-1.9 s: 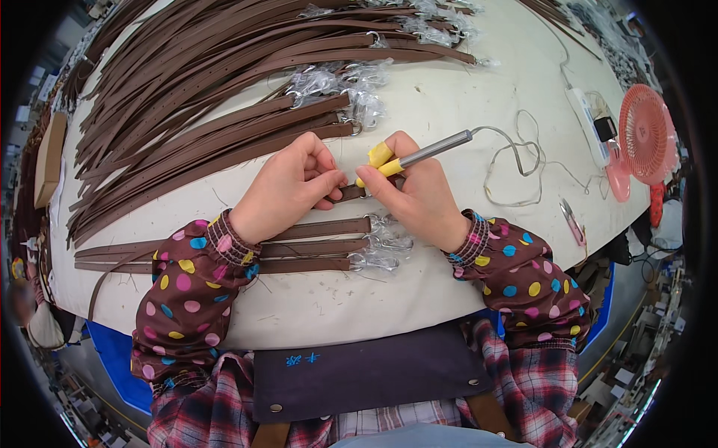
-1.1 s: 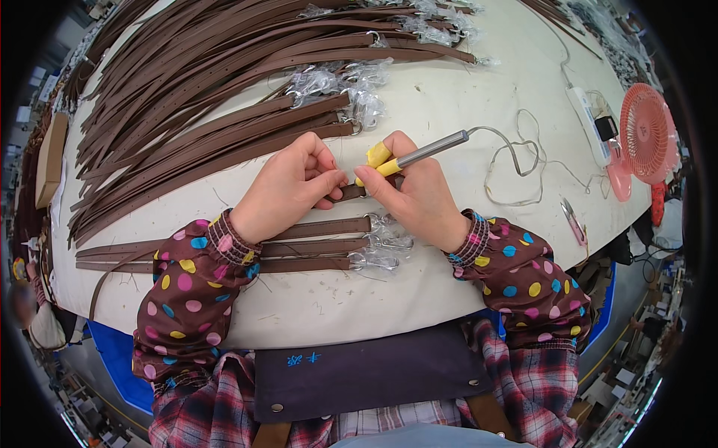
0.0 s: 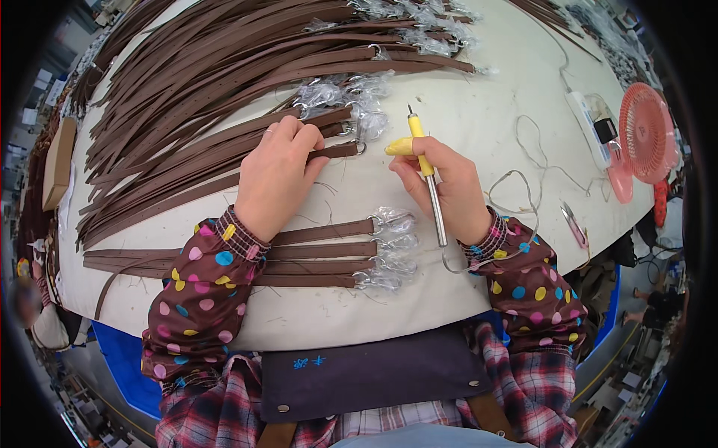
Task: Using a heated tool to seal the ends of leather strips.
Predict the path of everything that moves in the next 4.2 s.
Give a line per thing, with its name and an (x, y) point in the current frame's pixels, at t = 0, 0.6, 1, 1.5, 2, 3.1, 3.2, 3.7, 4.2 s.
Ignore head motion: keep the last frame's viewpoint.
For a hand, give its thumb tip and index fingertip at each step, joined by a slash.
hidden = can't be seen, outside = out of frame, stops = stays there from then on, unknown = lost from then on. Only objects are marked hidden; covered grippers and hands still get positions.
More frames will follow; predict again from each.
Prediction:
heated tool with yellow grip and metal barrel: (426, 170) (399, 184) (417, 169) (438, 142) (437, 149) (417, 158) stops
brown leather strap with metal clasp: (335, 151) (348, 186) (353, 185) (362, 184) (360, 185) stops
left hand: (322, 158)/(315, 145) (342, 199)/(331, 181) (354, 199)/(343, 180) (355, 191)/(347, 184) (360, 196)/(347, 179) (351, 179)/(340, 180) stops
right hand: (394, 170)/(399, 153) (381, 203)/(379, 165) (397, 171)/(394, 153) (391, 156)/(391, 153) (388, 157)/(401, 154) (371, 175)/(386, 166) stops

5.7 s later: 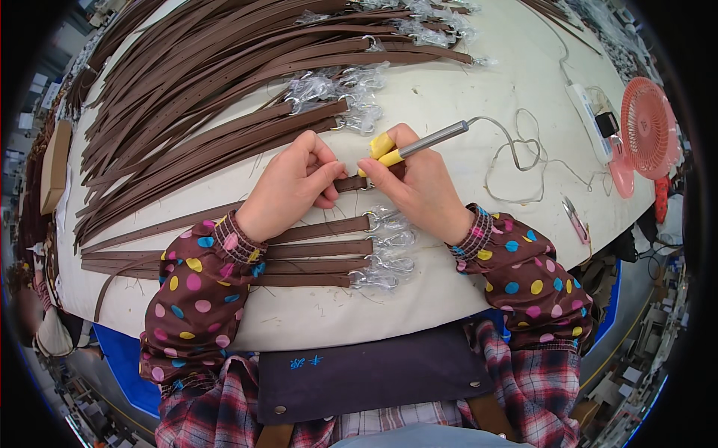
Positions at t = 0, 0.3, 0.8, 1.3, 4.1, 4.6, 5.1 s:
heated tool with yellow grip and metal barrel: (412, 148) (416, 180) (418, 178) (420, 175) (412, 167) stops
brown leather strap with metal clasp: (348, 184) (346, 184) (362, 179) (358, 192) (350, 194) stops
left hand: (342, 167)/(331, 167) (349, 193)/(338, 172) (365, 180)/(350, 170) (364, 197)/(352, 177) unknown
right hand: (363, 165)/(382, 154) (384, 176)/(389, 157) (397, 185)/(394, 162) (405, 186)/(407, 163) (363, 183)/(384, 170) (365, 175)/(386, 163) (362, 176)/(385, 165)

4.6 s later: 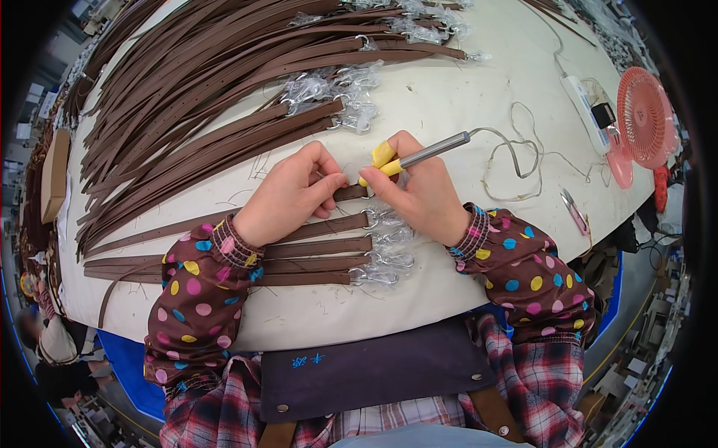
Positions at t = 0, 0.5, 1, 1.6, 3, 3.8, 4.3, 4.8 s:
heated tool with yellow grip and metal barrel: (412, 159) (410, 159) (410, 159) (398, 189) (400, 159) (400, 173) (443, 138) (406, 152)
brown leather strap with metal clasp: (349, 193) (349, 193) (348, 193) (346, 194) (338, 225) stops
brown leather strap with metal clasp: hidden hidden hidden hidden (335, 176) (343, 188) (352, 189) (346, 192)
left hand: (344, 178)/(331, 180) (338, 172)/(332, 175) (338, 170)/(331, 175) (342, 193)/(331, 185) (322, 188)/(324, 174) (340, 201)/(337, 180) (344, 200)/(336, 189) (340, 186)/(329, 187)
right hand: (363, 174)/(384, 161) (361, 175)/(383, 163) (361, 176)/(384, 164) (376, 192)/(373, 176) (374, 180)/(370, 142) (380, 182)/(374, 167) (406, 138)/(382, 129) (352, 175)/(372, 167)

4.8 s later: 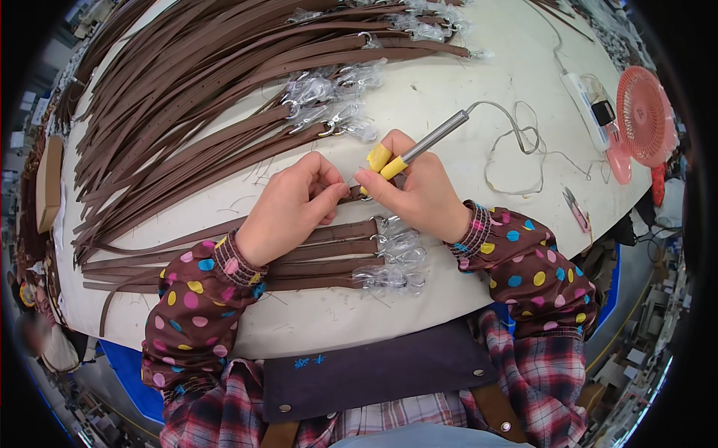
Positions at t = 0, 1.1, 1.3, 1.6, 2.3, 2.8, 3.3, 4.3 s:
heated tool with yellow grip and metal barrel: (413, 153) (408, 153) (407, 153) (411, 153) (410, 149) (409, 150) (411, 188) (434, 151)
right hand: (359, 178)/(378, 169) (353, 183)/(378, 167) (353, 183)/(378, 166) (355, 181)/(381, 165) (356, 173)/(379, 164) (354, 173)/(379, 163) (370, 185)/(372, 169) (385, 166)/(392, 159)

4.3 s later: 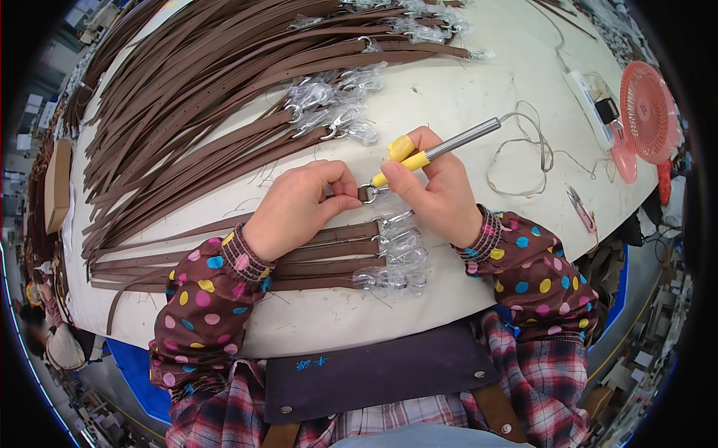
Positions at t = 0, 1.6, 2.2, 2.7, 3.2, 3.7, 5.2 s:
heated tool with yellow grip and metal barrel: (433, 152) (409, 168) (414, 164) (424, 158) (411, 162) (410, 163) (406, 211)
brown leather strap with metal clasp: (360, 194) (353, 198) (351, 198) (350, 197) (351, 198) (351, 198) (345, 235)
right hand: (384, 168)/(392, 161) (365, 186)/(381, 172) (368, 179)/(382, 170) (373, 172)/(388, 163) (367, 180)/(380, 168) (365, 180)/(380, 169) (374, 216)/(371, 196)

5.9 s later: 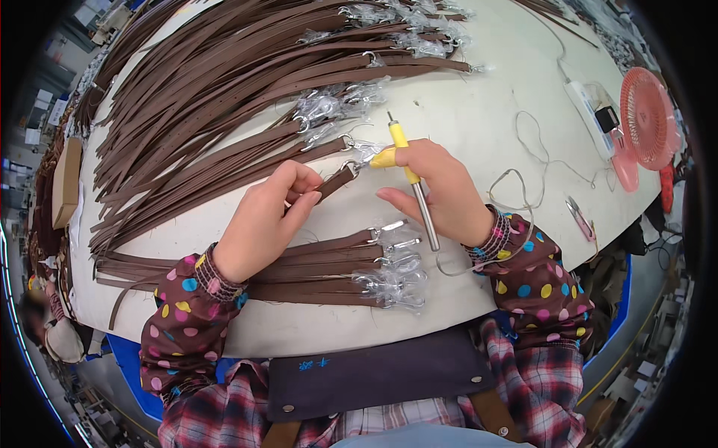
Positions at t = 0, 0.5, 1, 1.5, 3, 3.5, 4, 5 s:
heated tool with yellow grip and metal barrel: (414, 181) (402, 192) (427, 188) (428, 176) (405, 167) (408, 164) (405, 164) (433, 168)
brown leather strap with metal clasp: (333, 183) (346, 205) (351, 201) (352, 198) (350, 201) (350, 201) (350, 200) (344, 198)
left hand: (311, 192)/(309, 181) (326, 213)/(329, 202) (345, 208)/(342, 190) (351, 208)/(342, 196) (343, 193)/(332, 191) (342, 191)/(330, 190) unknown
right hand: (387, 189)/(387, 163) (385, 199)/(377, 179) (389, 173)/(385, 158) (382, 175)/(380, 164) (358, 189)/(379, 177) (358, 184)/(382, 173) (357, 183)/(379, 170) (376, 178)/(392, 165)

